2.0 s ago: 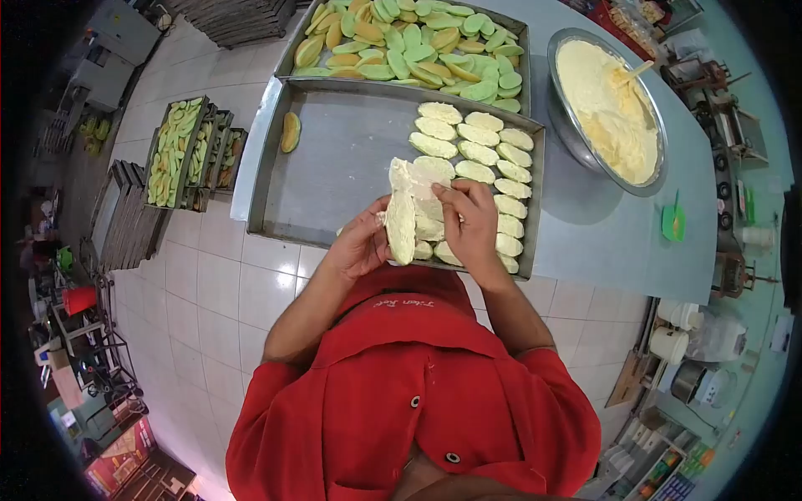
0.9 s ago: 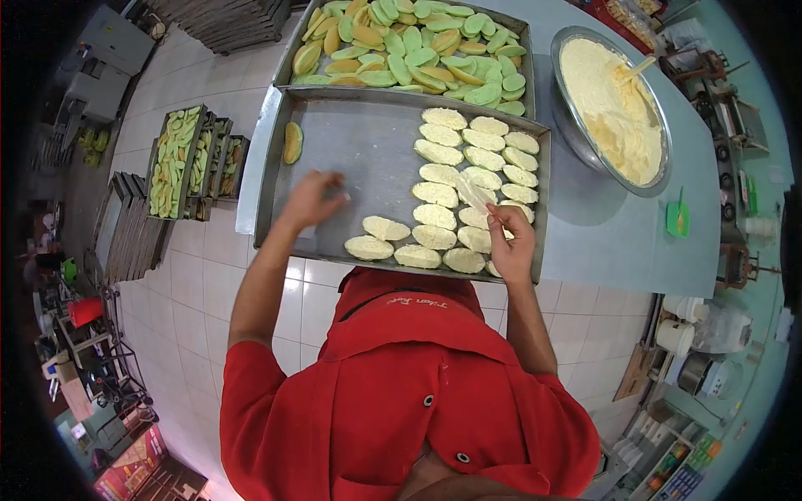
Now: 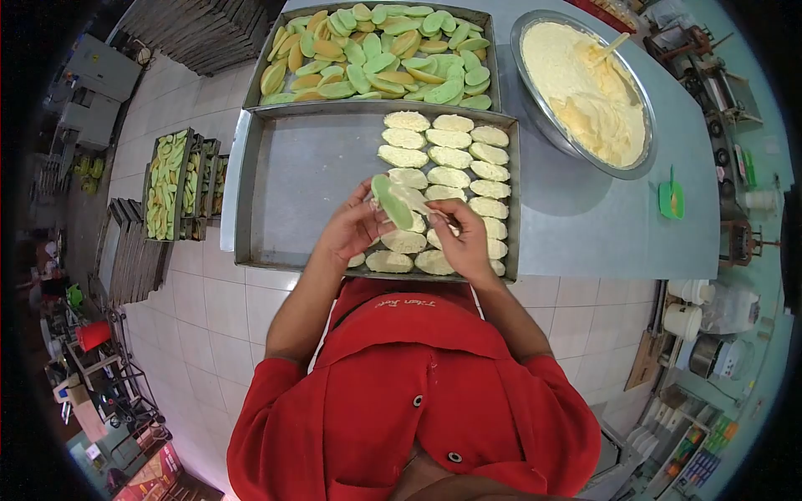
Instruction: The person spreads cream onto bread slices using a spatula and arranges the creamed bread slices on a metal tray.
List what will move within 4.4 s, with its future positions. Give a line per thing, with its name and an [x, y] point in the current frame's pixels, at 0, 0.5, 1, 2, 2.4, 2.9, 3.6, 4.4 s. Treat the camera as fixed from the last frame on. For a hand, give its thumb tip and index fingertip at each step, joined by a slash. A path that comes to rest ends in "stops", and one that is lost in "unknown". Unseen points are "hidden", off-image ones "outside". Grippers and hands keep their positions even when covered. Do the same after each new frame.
flat plastic spatula: [414, 198] [419, 206] [379, 246] [435, 203] [447, 195] [489, 185] [506, 195] [394, 204]
oval green bread slice: [392, 202] [380, 215] [370, 212] [350, 210] [356, 217] stops
oval green bread slice: hidden hidden hidden hidden hidden hidden [330, 57] [383, 212]
left hand: [377, 200]/[382, 174] [358, 209]/[378, 193] [353, 203]/[379, 196] [346, 220]/[345, 195] [344, 228]/[343, 200] [345, 80]/[351, 72] [331, 43]/[336, 45] [361, 199]/[384, 187]
right hand: [434, 218]/[430, 207] [452, 220]/[441, 211] [424, 251]/[404, 239] [461, 226]/[453, 215] [473, 219]/[467, 208] [511, 208]/[507, 196] [524, 217]/[521, 205] [424, 224]/[415, 211]

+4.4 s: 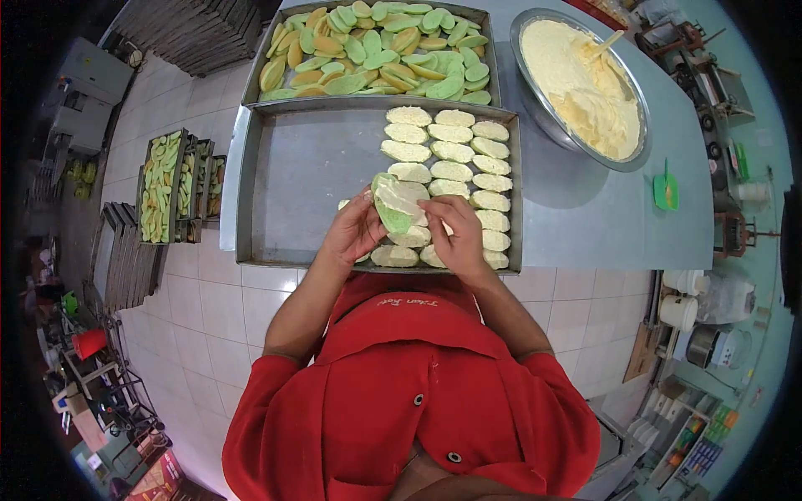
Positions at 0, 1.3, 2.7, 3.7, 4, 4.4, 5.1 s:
flat plastic spatula: [403, 197] [422, 175] [541, 174] [574, 111] [572, 112] [482, 139] [418, 185]
oval green bread slice: [391, 205] [387, 221] [354, 189] stops
oval green bread slice: hidden hidden [349, 69] [312, 131] [334, 190] [416, 191] [395, 205]
left hand: [370, 192]/[391, 181] [366, 209]/[389, 184] [348, 74]/[350, 63] [300, 121]/[308, 120] [312, 185]/[323, 174] [391, 185]/[403, 168] [372, 192]/[392, 178]
right hand: [433, 216]/[424, 203] [459, 196]/[448, 185] [552, 201]/[551, 190] [597, 113]/[587, 105] [588, 120]/[582, 115] [506, 163]/[502, 154] [459, 194]/[447, 184]

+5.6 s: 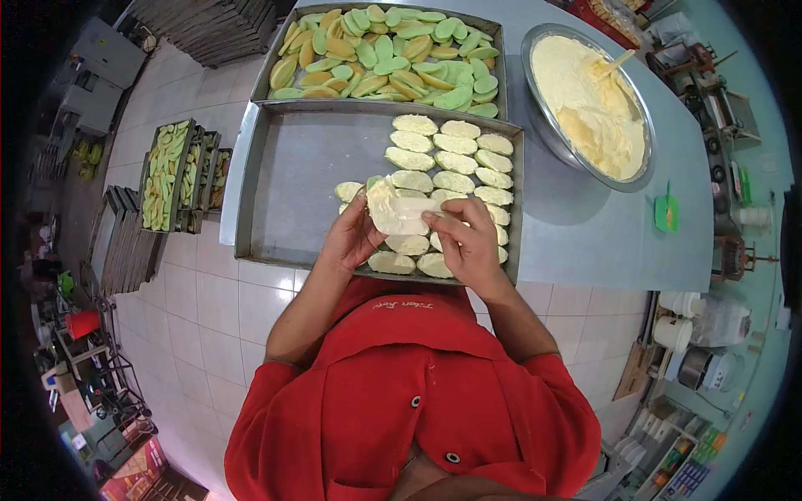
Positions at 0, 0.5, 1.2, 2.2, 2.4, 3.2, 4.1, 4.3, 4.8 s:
flat plastic spatula: [403, 215] [446, 186] [464, 196] [510, 216] [505, 215] [408, 205] [398, 205] [411, 181] [458, 189]
oval green bread slice: [382, 204] [396, 218] [367, 177] stops
oval green bread slice: hidden hidden hidden [332, 68] [320, 86] [389, 210] [379, 207] [385, 217] [369, 162]
left hand: [361, 193]/[383, 183] [378, 204]/[391, 188] [348, 184]/[355, 167] [329, 54]/[330, 50] [306, 67]/[323, 62] [365, 198]/[378, 179] [364, 181]/[394, 176] [364, 193]/[393, 185] [357, 157]/[355, 141]
right hand: [441, 228]/[428, 216] [470, 203]/[467, 197] [479, 214]/[478, 208] [517, 237]/[518, 231] [516, 230]/[516, 225] [439, 222]/[430, 213] [432, 226]/[417, 209] [439, 207]/[425, 191] [480, 212]/[477, 204]

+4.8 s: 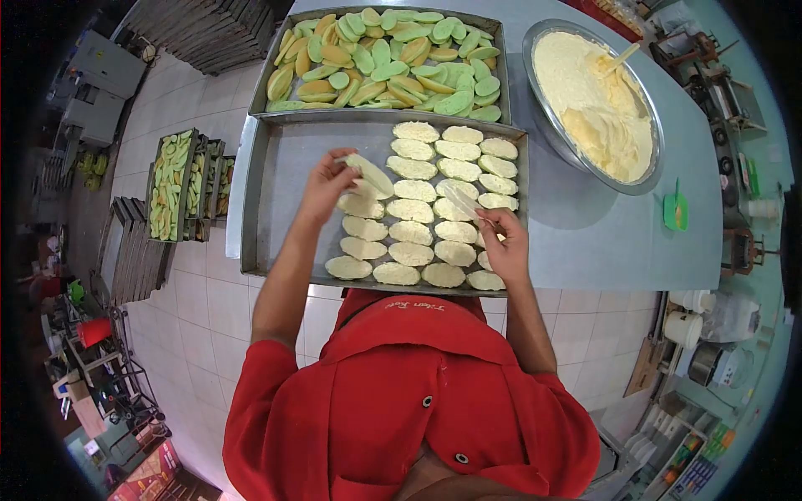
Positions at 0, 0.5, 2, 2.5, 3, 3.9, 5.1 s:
flat plastic spatula: [460, 200] [483, 202] [464, 216] [391, 221] [401, 224] [434, 200] [537, 198]
oval green bread slice: hidden hidden [352, 149] [391, 226] [393, 225] [387, 230] [366, 155]
left hand: [356, 171]/[354, 153] [350, 172]/[348, 158] [344, 139]/[366, 130] [366, 222]/[381, 206] [372, 220]/[387, 202] [369, 211]/[390, 195] [349, 94]/[345, 86]
right hand: [483, 223]/[480, 215] [503, 222]/[499, 212] [483, 236]/[480, 226] [425, 234]/[415, 224] [443, 233]/[432, 224] [465, 218]/[459, 210] [552, 222]/[552, 216]

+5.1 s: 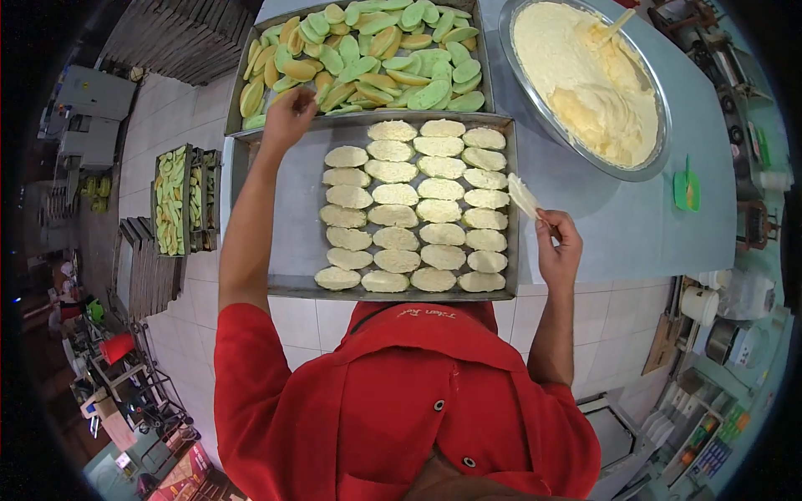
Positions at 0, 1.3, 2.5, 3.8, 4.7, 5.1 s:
flat plastic spatula: [524, 197] [578, 121] [414, 241] [474, 185] [512, 205] [528, 225]
oval green bread slice: hidden [324, 213] [391, 254] [337, 135] hidden hidden
left hand: [314, 104]/[310, 95] [307, 209]/[323, 194] [372, 241]/[391, 219] [329, 144]/[316, 126] [420, 92]/[413, 78] [424, 92]/[416, 82]
right hand: [542, 222]/[541, 216] [595, 128]/[590, 119] [455, 249]/[444, 240] [499, 205]/[494, 198] [527, 229]/[525, 220] [539, 250]/[539, 242]

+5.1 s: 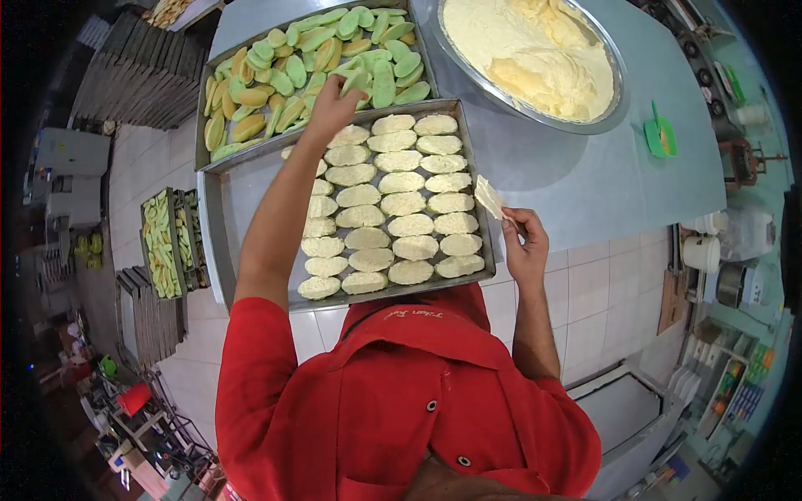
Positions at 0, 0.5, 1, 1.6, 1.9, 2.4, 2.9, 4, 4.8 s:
flat plastic spatula: [490, 198] [352, 221] [316, 239] [285, 266] [296, 244] [343, 234] [382, 202] [492, 176] [308, 253]
oval green bread slice: [355, 83] [340, 226] [313, 255] [297, 263] [306, 290] [279, 284] [284, 294] stops
oval green bread slice: hidden hidden hidden hidden hidden hidden hidden [284, 93] [325, 258]
left hand: [364, 92]/[357, 85] [312, 229]/[325, 210] [280, 263]/[290, 242] [263, 269]/[277, 247] [266, 295]/[281, 265] [264, 299]/[262, 281] [256, 292]/[264, 282] [272, 80]/[280, 82] [293, 256]/[311, 234]
right hand: [507, 221]/[504, 213] [381, 231]/[373, 221] [353, 240]/[337, 237] [322, 271]/[295, 270] [333, 250]/[313, 248] [378, 240]/[366, 235] [414, 213]/[403, 205] [514, 195]/[510, 185] [342, 256]/[329, 250]

